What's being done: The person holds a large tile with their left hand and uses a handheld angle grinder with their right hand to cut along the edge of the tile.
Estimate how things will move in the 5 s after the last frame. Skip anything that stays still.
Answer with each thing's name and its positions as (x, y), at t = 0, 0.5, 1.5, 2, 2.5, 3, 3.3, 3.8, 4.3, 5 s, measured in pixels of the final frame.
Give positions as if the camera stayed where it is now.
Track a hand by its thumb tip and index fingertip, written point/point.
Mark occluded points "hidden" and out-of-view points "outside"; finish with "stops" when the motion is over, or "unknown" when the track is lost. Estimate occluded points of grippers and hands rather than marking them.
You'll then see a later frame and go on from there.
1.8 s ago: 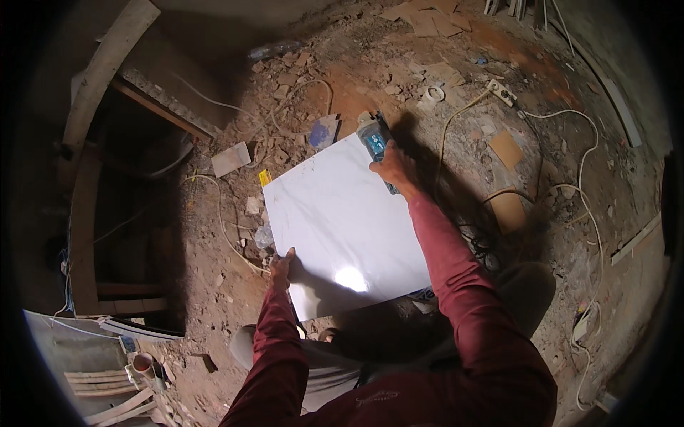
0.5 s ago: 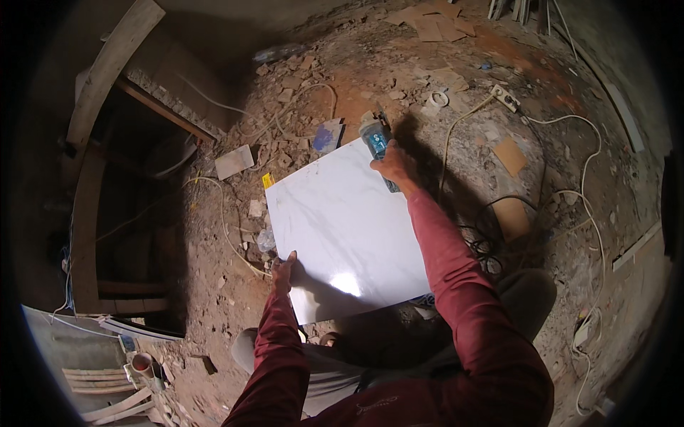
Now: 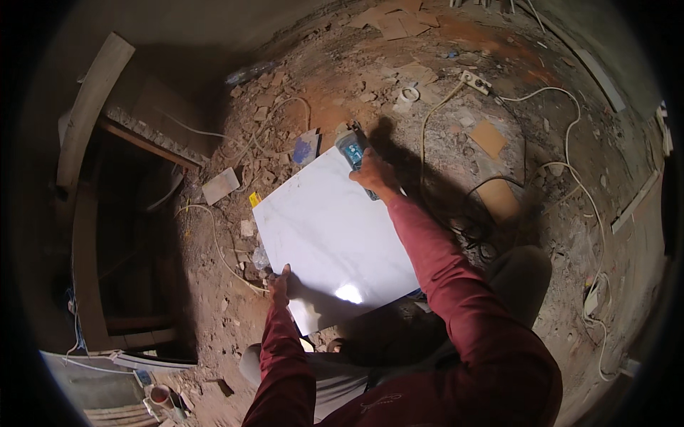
blue and grey angle grinder: (355, 154) (358, 160) (366, 172) (370, 178) (374, 184) (378, 189) (381, 192) (383, 198) stops
right hand: (356, 174)/(369, 154) (359, 181)/(375, 158) (368, 194)/(381, 174) (375, 200)/(387, 182) (379, 208)/(393, 186) (381, 214)/(397, 190) (383, 216)/(399, 193) (386, 222)/(403, 198) (390, 228)/(405, 208) (386, 224)/(404, 199)

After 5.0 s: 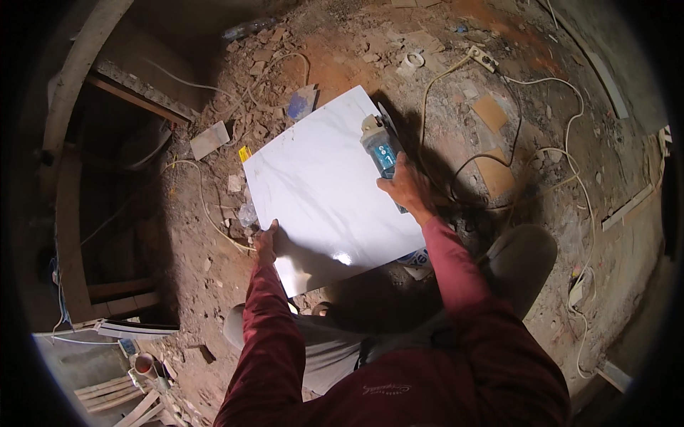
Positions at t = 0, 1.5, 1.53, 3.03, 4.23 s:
blue and grey angle grinder: (383, 155) (380, 157) (379, 154) (399, 189) (366, 127)
right hand: (383, 181)/(403, 158) (382, 181)/(399, 161) (383, 181)/(399, 161) (400, 214)/(418, 192) (369, 150)/(387, 133)

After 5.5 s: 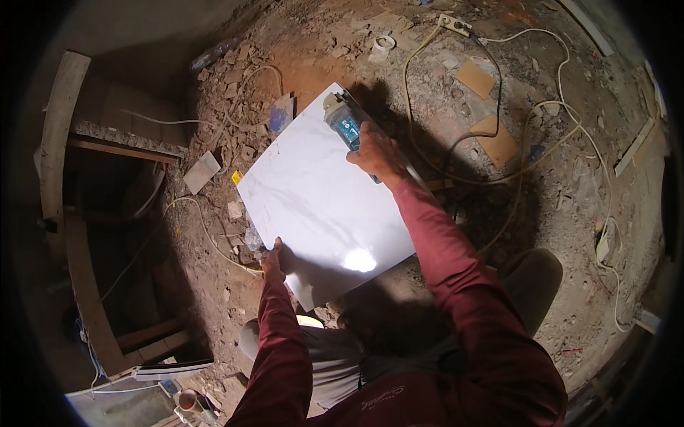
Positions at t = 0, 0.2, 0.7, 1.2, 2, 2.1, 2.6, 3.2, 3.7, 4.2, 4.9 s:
blue and grey angle grinder: (346, 127) (348, 129) (352, 134) (355, 139) (358, 143) (358, 144) (361, 146) (364, 149) (367, 152) (370, 156) (372, 159)
right hand: (353, 155)/(367, 125) (356, 157)/(369, 129) (360, 161)/(373, 132) (362, 166)/(377, 133) (366, 169)/(379, 138) (366, 170)/(380, 139) (370, 174)/(383, 142) (372, 177)/(386, 146) (376, 180)/(389, 150) (378, 183)/(392, 152) (380, 187)/(394, 154)

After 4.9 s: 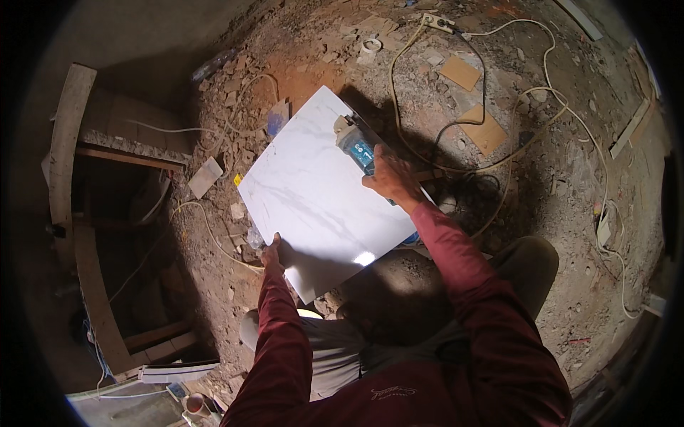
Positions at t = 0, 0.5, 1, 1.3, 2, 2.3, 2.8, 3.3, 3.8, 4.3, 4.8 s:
blue and grey angle grinder: (360, 153) (363, 155) (365, 158) (367, 161) (372, 167) (373, 169) (375, 173) (378, 178) (381, 184) (385, 192) (390, 201)
right hand: (369, 178)/(381, 146) (372, 181)/(384, 155) (375, 184)/(385, 156) (375, 187)/(388, 162) (379, 195)/(393, 168) (381, 197)/(395, 170) (383, 201)/(397, 172) (388, 205)/(398, 178) (391, 212)/(402, 186) (392, 219)/(406, 189) (398, 228)/(411, 202)

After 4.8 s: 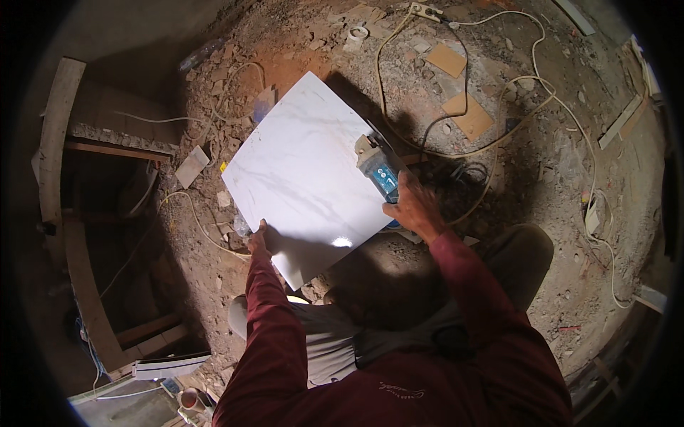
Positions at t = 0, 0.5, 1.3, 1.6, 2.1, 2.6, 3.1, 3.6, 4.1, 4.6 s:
blue and grey angle grinder: (383, 176) (383, 179) (355, 147) (360, 152) (368, 161) (368, 163) (350, 140) (361, 152) (371, 163) (381, 175)
right hand: (392, 203)/(404, 177) (391, 208)/(405, 180) (366, 172)/(377, 143) (369, 178)/(381, 152) (376, 188)/(389, 160) (378, 190)/(390, 161) (359, 164)/(371, 137) (369, 180)/(382, 149) (381, 190)/(394, 161) (390, 201)/(403, 172)

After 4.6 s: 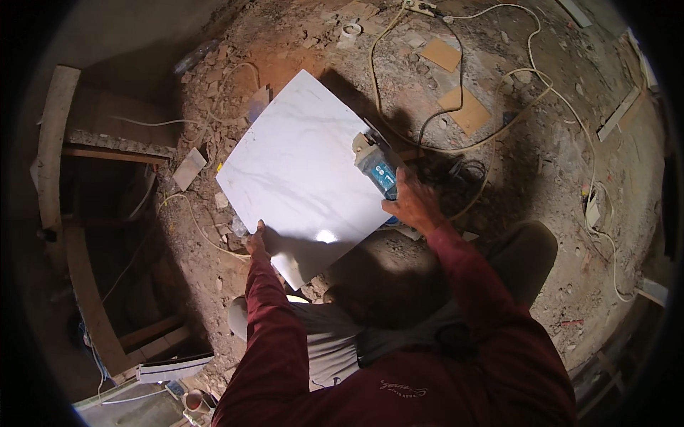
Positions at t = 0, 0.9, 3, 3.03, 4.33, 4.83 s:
blue and grey angle grinder: (381, 174) (389, 180) (342, 131) (343, 131) (375, 168) (382, 176)
right hand: (390, 200)/(403, 170) (398, 210)/(413, 176) (351, 157)/(364, 132) (351, 157)/(364, 132) (384, 193)/(397, 167) (391, 203)/(403, 171)

